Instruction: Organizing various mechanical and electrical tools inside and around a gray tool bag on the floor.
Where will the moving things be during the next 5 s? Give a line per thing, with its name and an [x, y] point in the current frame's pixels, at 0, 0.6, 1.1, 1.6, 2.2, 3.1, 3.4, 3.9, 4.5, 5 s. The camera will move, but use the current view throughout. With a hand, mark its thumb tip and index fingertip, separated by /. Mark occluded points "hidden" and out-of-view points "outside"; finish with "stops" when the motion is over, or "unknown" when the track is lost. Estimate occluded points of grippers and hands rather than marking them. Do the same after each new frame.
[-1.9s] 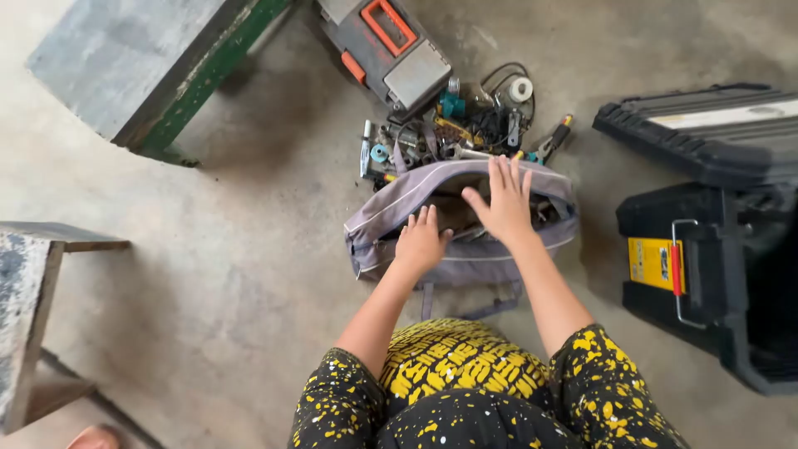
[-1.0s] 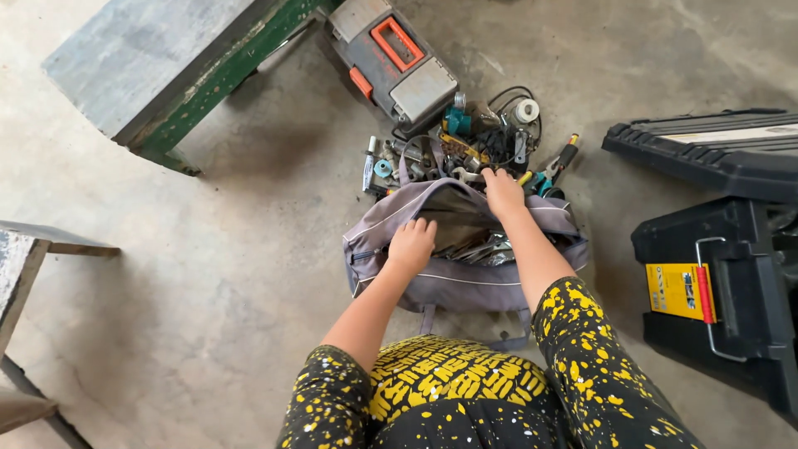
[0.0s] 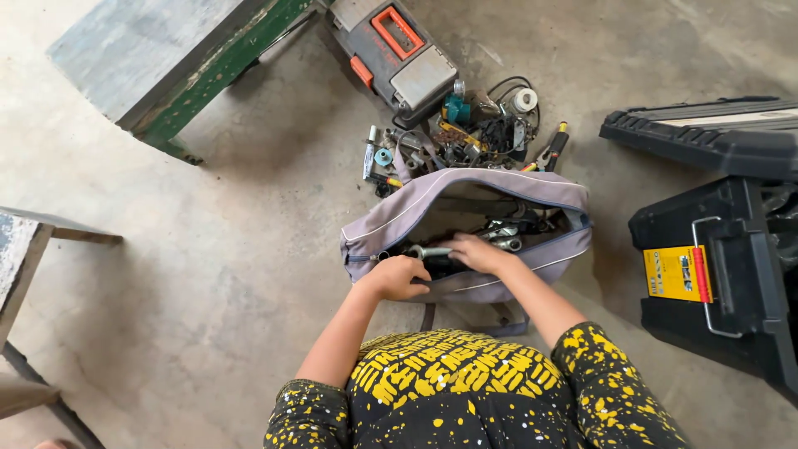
gray tool bag: [466, 234] [458, 261] [448, 257] [451, 248] [447, 251] [446, 247] [450, 249] [448, 250] [445, 245] [453, 247]
left hand: [424, 292]/[427, 282] [416, 320]/[426, 312] [419, 244]/[422, 210] [419, 258]/[411, 203] [407, 233]/[403, 193] [399, 242]/[405, 206] stops
right hand: [450, 256]/[439, 247] [489, 232]/[471, 213] [477, 227]/[461, 215] [426, 179]/[437, 180] [443, 179]/[442, 173] [477, 169]/[470, 164] [459, 177]/[459, 166] [453, 185]/[463, 171] [482, 157]/[479, 150] [536, 199]/[534, 192]

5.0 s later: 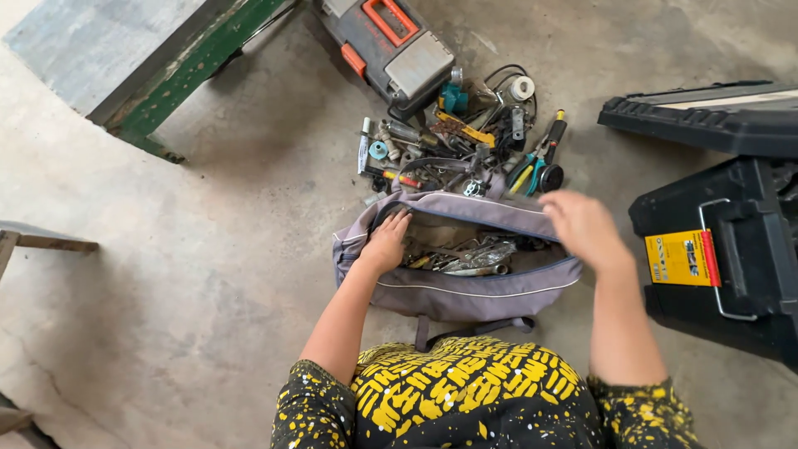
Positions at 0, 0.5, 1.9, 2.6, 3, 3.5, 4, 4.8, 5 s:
teal-handled pliers: [535, 161] [535, 161] [553, 157] [509, 183] [459, 243] [464, 252] stops
black tool with yellow cap: [555, 130] [555, 130] [573, 126] [500, 122] [423, 213] [421, 245] [432, 243] hidden hidden
black round wheel: [551, 178] [551, 178] hidden [537, 195] [494, 219] [483, 224] [491, 227] hidden hidden
left hand: [403, 248]/[409, 215] [399, 234]/[407, 209] [410, 240]/[412, 210] [426, 218]/[419, 195] [422, 222]/[417, 199] [407, 254]/[399, 238] [416, 289]/[419, 274] [382, 234]/[392, 231] [387, 239]/[394, 229]
right hand: [548, 209]/[546, 201] [498, 248]/[492, 241] [551, 180]/[559, 184] [525, 203]/[535, 188] [486, 247]/[484, 233] [492, 250]/[485, 237] [493, 306]/[512, 276] [502, 223]/[493, 225] [494, 190]/[503, 190]

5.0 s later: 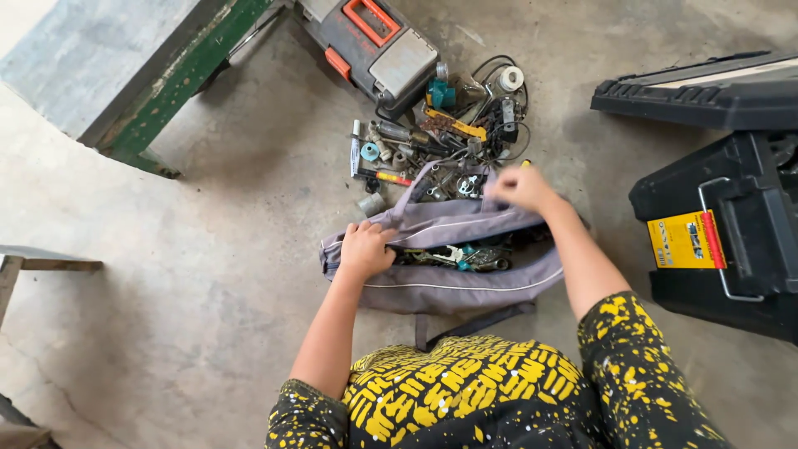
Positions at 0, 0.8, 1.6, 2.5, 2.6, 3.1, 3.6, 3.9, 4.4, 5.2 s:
gray tool bag: [445, 253] [454, 254] [449, 259] [456, 256] [457, 254] [461, 248] [461, 242] [463, 237] [462, 241] [463, 250]
long silver socket tool: [394, 131] [394, 131] [394, 131] [394, 131] [394, 131] [394, 131] [414, 135] [412, 138] [389, 246] hidden
thin dark metal tool: hidden [451, 167] [490, 246] hidden hidden hidden hidden hidden hidden hidden
left hand: [383, 251]/[390, 240] [407, 234]/[404, 213] [425, 261]/[439, 247] [395, 266]/[404, 230] [389, 264]/[399, 224] [391, 296]/[390, 278] [401, 279]/[386, 278] [388, 274]/[383, 234] [376, 276]/[374, 221] [385, 272]/[400, 208]
right hand: [490, 194]/[499, 194] [458, 186]/[457, 178] [533, 220]/[519, 227] [438, 196]/[430, 193] [435, 193]/[425, 184] [426, 269]/[424, 262] [418, 157]/[430, 152] [424, 165]/[430, 157] [427, 261]/[417, 247] [503, 198]/[510, 190]

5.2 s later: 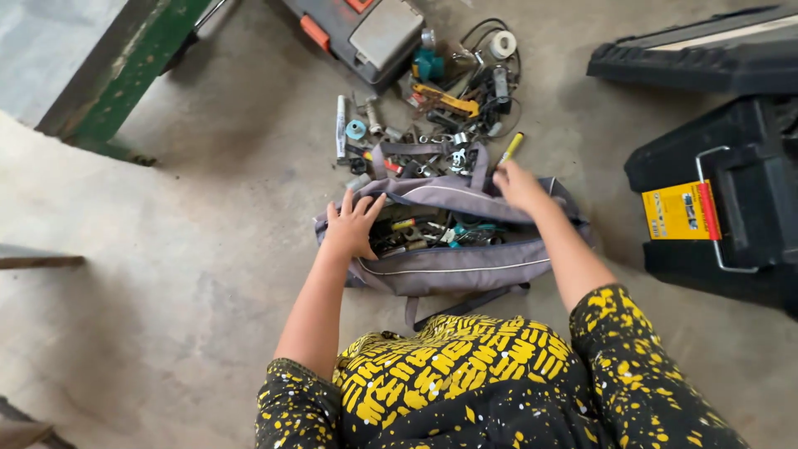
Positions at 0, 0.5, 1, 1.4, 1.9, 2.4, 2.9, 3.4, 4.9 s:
yellow and red screwdriver: [511, 148] [532, 125] [476, 144] [501, 125] [459, 190] [461, 193] [470, 186] [465, 244] [441, 234]
shiny metal clamp assembly: [459, 158] [459, 158] [456, 147] [477, 147] [440, 226] [405, 237] stops
left hand: [373, 261]/[384, 194] [377, 263]/[384, 192] [381, 260]/[389, 193] [385, 259]/[393, 195] [378, 259]/[384, 195] [383, 245]/[373, 183] [360, 188]/[349, 166] [409, 188]/[381, 150] [369, 242]/[373, 242]
right hand: [495, 177]/[501, 167] [524, 129]/[530, 132] [453, 157]/[446, 133] [483, 139]/[493, 125] [443, 217]/[445, 196] [449, 207]/[458, 196] [446, 188]/[448, 192] [473, 246]/[454, 242] [442, 241]/[438, 233]

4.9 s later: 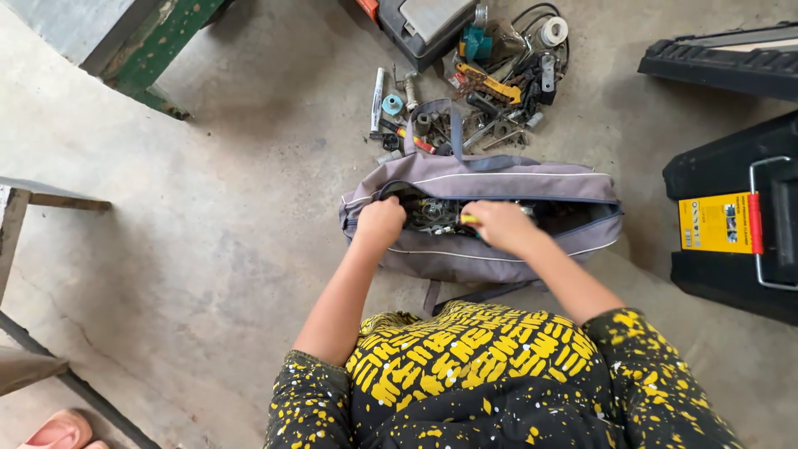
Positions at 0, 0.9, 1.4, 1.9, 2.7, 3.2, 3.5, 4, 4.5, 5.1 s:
gray tool bag: [481, 218] [476, 207] [469, 214] [470, 220] [460, 223] [459, 224] [460, 223] [463, 222] [463, 214] [457, 202]
gray pipe fitting: [389, 158] [389, 158] [389, 158] [389, 158] [389, 158] [389, 158] [389, 158] [389, 158] [388, 137] [375, 217]
slim silver wrench: hidden hidden [472, 127] [472, 127] hidden hidden [489, 130] [399, 125] [394, 123] [381, 198]
left hand: [395, 220]/[399, 221] [406, 208]/[403, 189] [408, 206]/[400, 176] [407, 229]/[396, 232] [404, 218]/[410, 187] [407, 226]/[412, 201] [407, 224]/[412, 208] [398, 223]/[415, 215] [378, 201]/[380, 199] [352, 232]/[360, 177]
right hand: [471, 226]/[468, 218] [463, 191]/[471, 138] [469, 168]/[463, 161] [463, 201]/[460, 204] [465, 141]/[455, 132] [485, 140]/[476, 136] [492, 135]/[491, 134] [402, 126]/[411, 110] [398, 158]/[402, 132] [381, 216]/[386, 214]

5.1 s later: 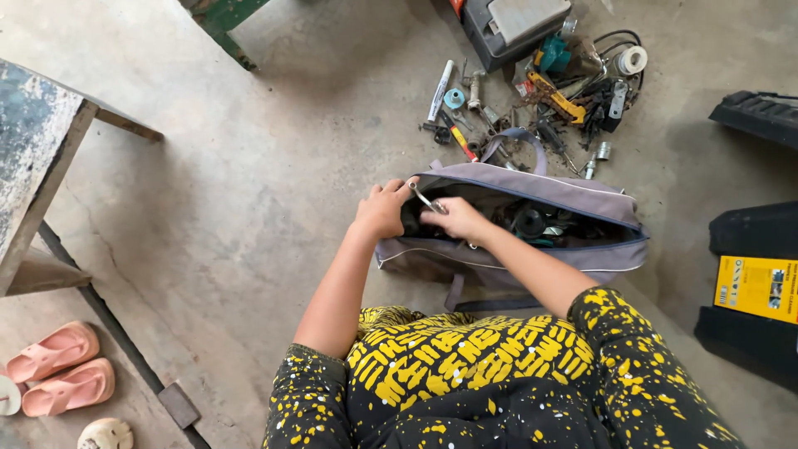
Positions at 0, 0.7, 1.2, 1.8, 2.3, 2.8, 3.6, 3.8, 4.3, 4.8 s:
gray pipe fitting: [424, 222] [427, 211] [431, 202] [431, 202] [431, 202] [431, 202] [431, 202] [431, 202] hidden hidden
slim silver wrench: [426, 201] [447, 196] [447, 196] [447, 196] [447, 196] hidden hidden hidden hidden hidden
short chrome socket: [603, 151] [603, 151] [623, 140] [458, 201] hidden hidden hidden hidden hidden hidden
chrome socket adapter: [590, 167] [590, 167] [591, 161] [447, 224] hidden hidden hidden hidden hidden hidden
small dark metal socket: [490, 115] [490, 115] [490, 115] [490, 115] [490, 115] [490, 115] [489, 112] [497, 115] [438, 190] hidden
left hand: [395, 230]/[416, 178] [398, 229]/[421, 176] [401, 230]/[429, 185] [399, 232]/[421, 177] [395, 231]/[418, 180] [401, 237]/[419, 177] [395, 224]/[417, 178] [394, 223]/[417, 178] [399, 230]/[417, 172] [394, 235]/[422, 201]
right hand: [426, 221]/[430, 220] [529, 155]/[533, 150] [594, 162]/[595, 147] [442, 224]/[436, 205] [468, 156]/[470, 129] [442, 199]/[440, 195] [487, 128]/[488, 109] [490, 122]/[496, 109] [436, 199]/[438, 190] [509, 191]/[539, 165]

